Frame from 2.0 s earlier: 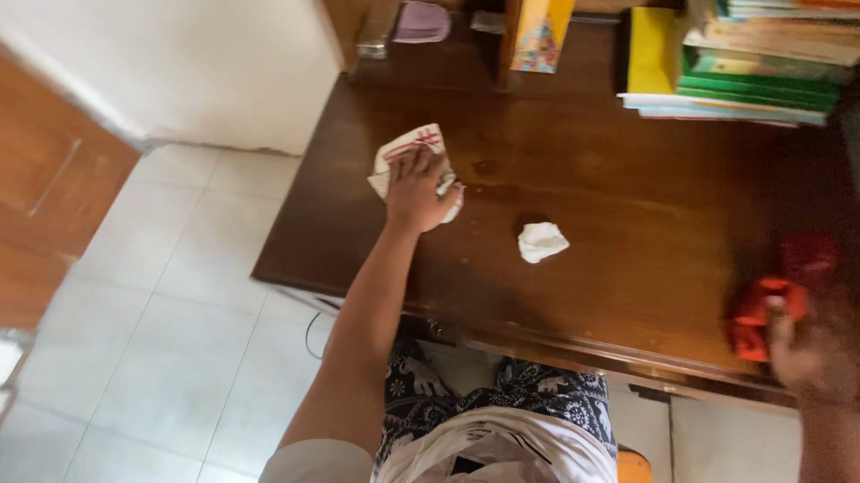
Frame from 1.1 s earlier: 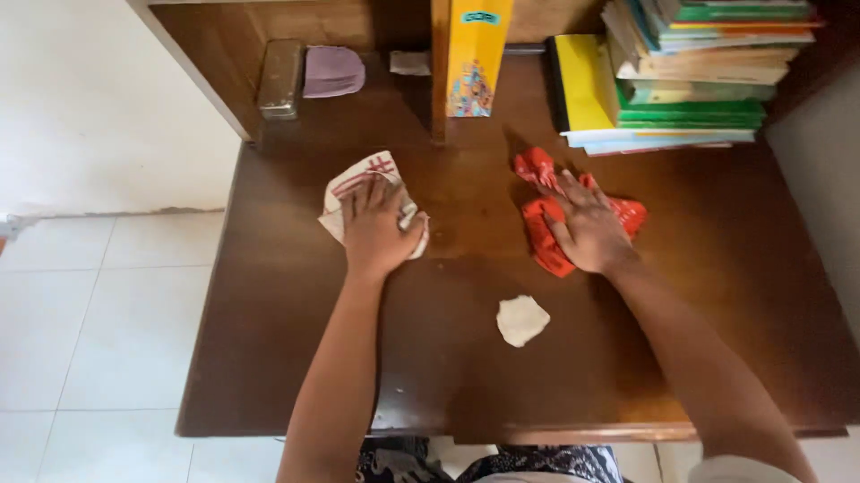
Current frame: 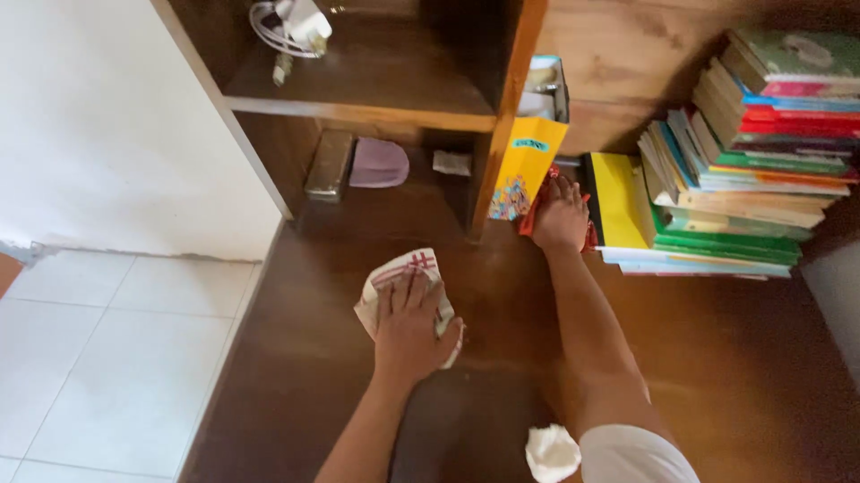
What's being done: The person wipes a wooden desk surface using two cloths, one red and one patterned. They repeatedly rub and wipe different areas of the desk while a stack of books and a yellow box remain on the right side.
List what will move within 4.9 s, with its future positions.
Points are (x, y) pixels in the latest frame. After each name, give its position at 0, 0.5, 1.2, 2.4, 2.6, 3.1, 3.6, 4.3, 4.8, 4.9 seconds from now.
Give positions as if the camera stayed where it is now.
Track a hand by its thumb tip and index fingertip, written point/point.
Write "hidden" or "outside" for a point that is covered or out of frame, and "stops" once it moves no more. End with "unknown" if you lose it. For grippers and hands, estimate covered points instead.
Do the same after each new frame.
red bandana cloth: (551, 209) (559, 210) (486, 306) (440, 228) (448, 242) (441, 357) (436, 272) (423, 211) (407, 203) (408, 202)
white cloth with red stripes: (407, 302) (407, 301) (438, 347) (410, 326) (413, 327) (376, 319) (387, 323) (385, 312) stops
left hand: (459, 325)/(439, 286) (461, 320)/(439, 282) (463, 326)/(452, 335) (429, 303)/(416, 321) (436, 291)/(427, 319) (387, 275)/(384, 301) (403, 288)/(394, 313) (397, 270)/(384, 306) (388, 267)/(379, 308) (387, 263)/(377, 307)
right hand: (545, 203)/(550, 179) (534, 205)/(550, 178) (468, 321)/(465, 296) (428, 216)/(449, 197) (428, 235)/(450, 210) (411, 366)/(414, 326) (419, 276)/(423, 233) (392, 192)/(421, 200) (377, 187)/(399, 169) (379, 189)/(401, 160)

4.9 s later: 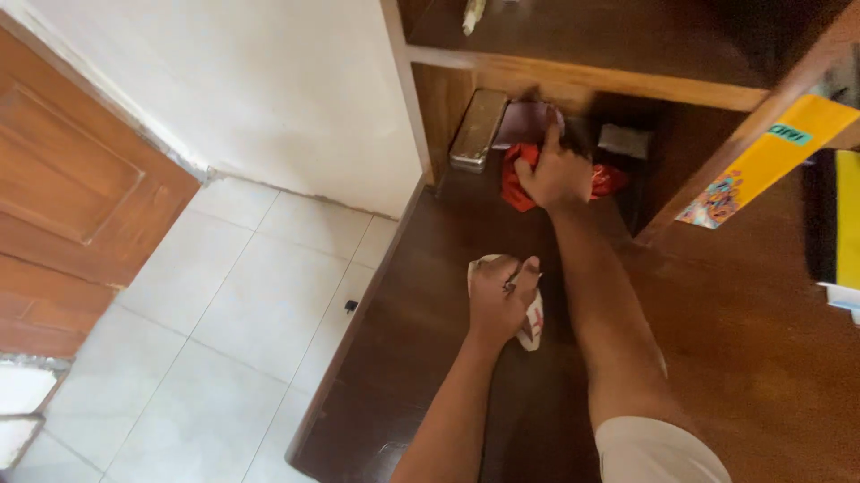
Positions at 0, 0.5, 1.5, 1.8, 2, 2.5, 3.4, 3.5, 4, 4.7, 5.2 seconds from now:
red bandana cloth: (551, 178) (555, 186) (689, 332) outside outside outside (690, 367) (645, 345) (565, 236) outside outside
white cloth with red stripes: (512, 299) (519, 290) (527, 293) (532, 305) (544, 327) (556, 349) (562, 333) (563, 332) (540, 307) (545, 329) (558, 356)
left hand: (530, 248)/(508, 294) (536, 243)/(520, 285) (537, 254)/(530, 279) (548, 264)/(537, 294) (556, 281)/(529, 320) (585, 305)/(555, 337) (577, 282)/(551, 310) (574, 279)/(550, 310) (540, 258)/(529, 291) (552, 279)/(542, 317) (569, 301)/(552, 341)
right hand: (521, 159)/(553, 129) (526, 167)/(554, 169) (671, 344)/(677, 315) outside outside outside (661, 402)/(657, 340) (621, 368)/(608, 309) (536, 257)/(533, 221) outside outside

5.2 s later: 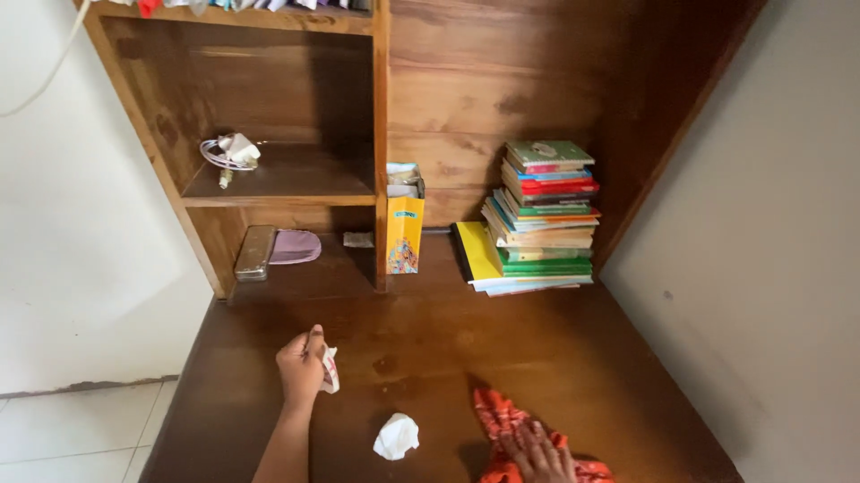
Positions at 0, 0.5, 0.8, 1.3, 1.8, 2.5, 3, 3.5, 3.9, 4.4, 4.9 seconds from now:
red bandana cloth: (521, 443) (455, 365) (430, 318) (421, 306) (525, 449) (584, 457) (621, 422) (590, 346) (477, 302) (457, 248) (458, 265)
white cloth with red stripes: (322, 369) (328, 363) (330, 355) (327, 349) (333, 364) (334, 370) (335, 372) (340, 367) (337, 363) stops
left hand: (317, 329)/(316, 360) (325, 323)/(316, 352) (327, 317)/(315, 345) (324, 314)/(313, 342) (329, 324)/(328, 350) (328, 330)/(328, 358) (332, 331)/(334, 363) (345, 328)/(351, 357) (336, 325)/(336, 352) (337, 328)/(336, 339) (332, 318)/(322, 347)
right hand: (520, 450)/(503, 432) (437, 377)/(435, 340) (410, 324)/(413, 296) (401, 306)/(407, 279) (531, 459)/(517, 421) (578, 469)/(569, 436) (588, 425)/(610, 392) (567, 355)/(580, 328) (459, 308)/(467, 298) (440, 249)/(450, 250) (435, 263)/(445, 265)

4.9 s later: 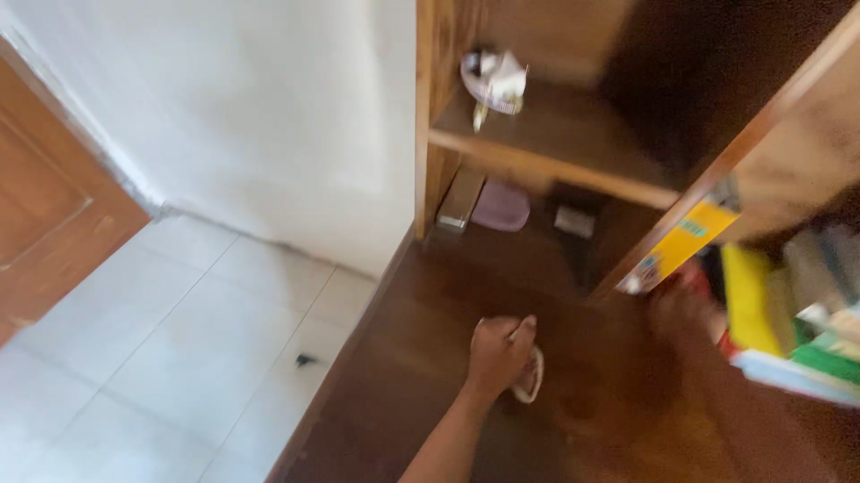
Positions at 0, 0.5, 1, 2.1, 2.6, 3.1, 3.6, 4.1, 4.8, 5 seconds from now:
red bandana cloth: (701, 302) (590, 346) (523, 258) outside outside (665, 437) (673, 423) (682, 428) (651, 412) (653, 422)
white cloth with red stripes: (523, 372) (518, 369) (520, 364) (509, 347) outside outside (470, 357) (556, 299) outside outside
left hand: (531, 321)/(507, 347) (525, 321)/(511, 353) (522, 313)/(508, 349) (553, 368)/(539, 329) outside outside/(392, 471) (518, 371)/(503, 325) (620, 344)/(583, 281) outside outside
right hand: (667, 286)/(676, 292) (551, 334)/(577, 327) (486, 247)/(510, 235) outside outside (625, 422)/(643, 407) (669, 398)/(660, 401) (673, 401)/(673, 414) (656, 389)/(654, 385) (655, 390)/(659, 391)

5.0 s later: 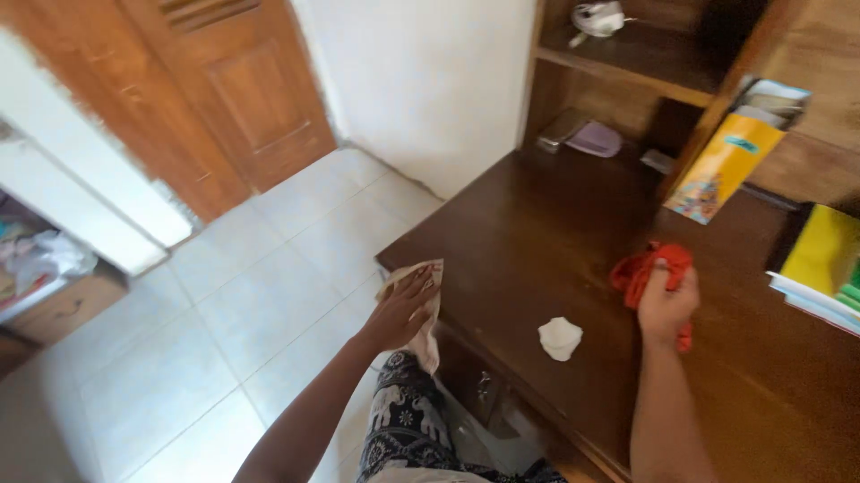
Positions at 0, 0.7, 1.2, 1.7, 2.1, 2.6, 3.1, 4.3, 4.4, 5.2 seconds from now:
red bandana cloth: (653, 282) (671, 274) (710, 266) (698, 267) (696, 267) (684, 274) (682, 269) (680, 258) (678, 260) (669, 280)
white cloth with red stripes: (411, 309) (462, 245) (579, 221) (617, 206) (513, 261) (406, 272) (456, 234) (606, 213) (599, 229) (422, 265)
left hand: (433, 310)/(443, 285) (487, 249)/(488, 228) (607, 239)/(609, 209) (661, 224)/(638, 200) (530, 286)/(552, 251) (425, 284)/(428, 244) (491, 240)/(482, 212) (627, 214)/(641, 208) (612, 233)/(625, 228) (452, 273)/(454, 242)
right hand: (661, 255)/(666, 259) (693, 261)/(691, 263) (756, 260)/(720, 247) (742, 262)/(708, 248) (736, 266)/(710, 240) (726, 265)/(698, 246) (720, 256)/(684, 244) (716, 246)/(683, 240) (719, 250)/(683, 242) (703, 267)/(679, 256)

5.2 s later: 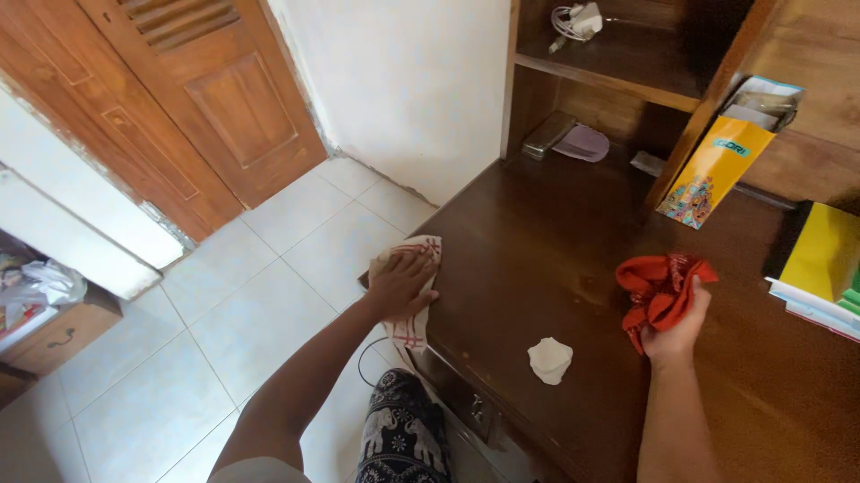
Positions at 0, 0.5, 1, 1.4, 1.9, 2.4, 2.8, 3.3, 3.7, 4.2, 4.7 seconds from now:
red bandana cloth: (661, 293) (655, 279) (651, 278) (659, 277) (671, 275) (673, 282) (653, 280) (635, 267) (632, 272) (625, 272) (611, 277)
white cloth with red stripes: (406, 286) (447, 237) (583, 205) (601, 218) (519, 300) (447, 335) (440, 324) (434, 321) stops
crumpled white tissue: (550, 360) (550, 360) (550, 360) (550, 360) (521, 391) hidden hidden hidden hidden hidden hidden
left hand: (437, 293)/(438, 260) (478, 244)/(476, 214) (622, 244)/(611, 195) (642, 243)/(624, 211) (538, 313)/(556, 300) (467, 343)/(475, 310) (470, 335)/(471, 303) (464, 330)/(464, 295) (470, 332)/(467, 293) (471, 329)/(467, 292) (449, 327)/(460, 296)
right hand: (696, 279)/(671, 266) (696, 259)/(665, 252) (695, 260)/(663, 256) (702, 263)/(668, 257) (712, 258)/(678, 247) (712, 267)/(676, 256) (685, 266)/(656, 263) (660, 253)/(653, 242) (653, 250)/(655, 243) (640, 248)/(645, 242) (581, 281)/(632, 246)

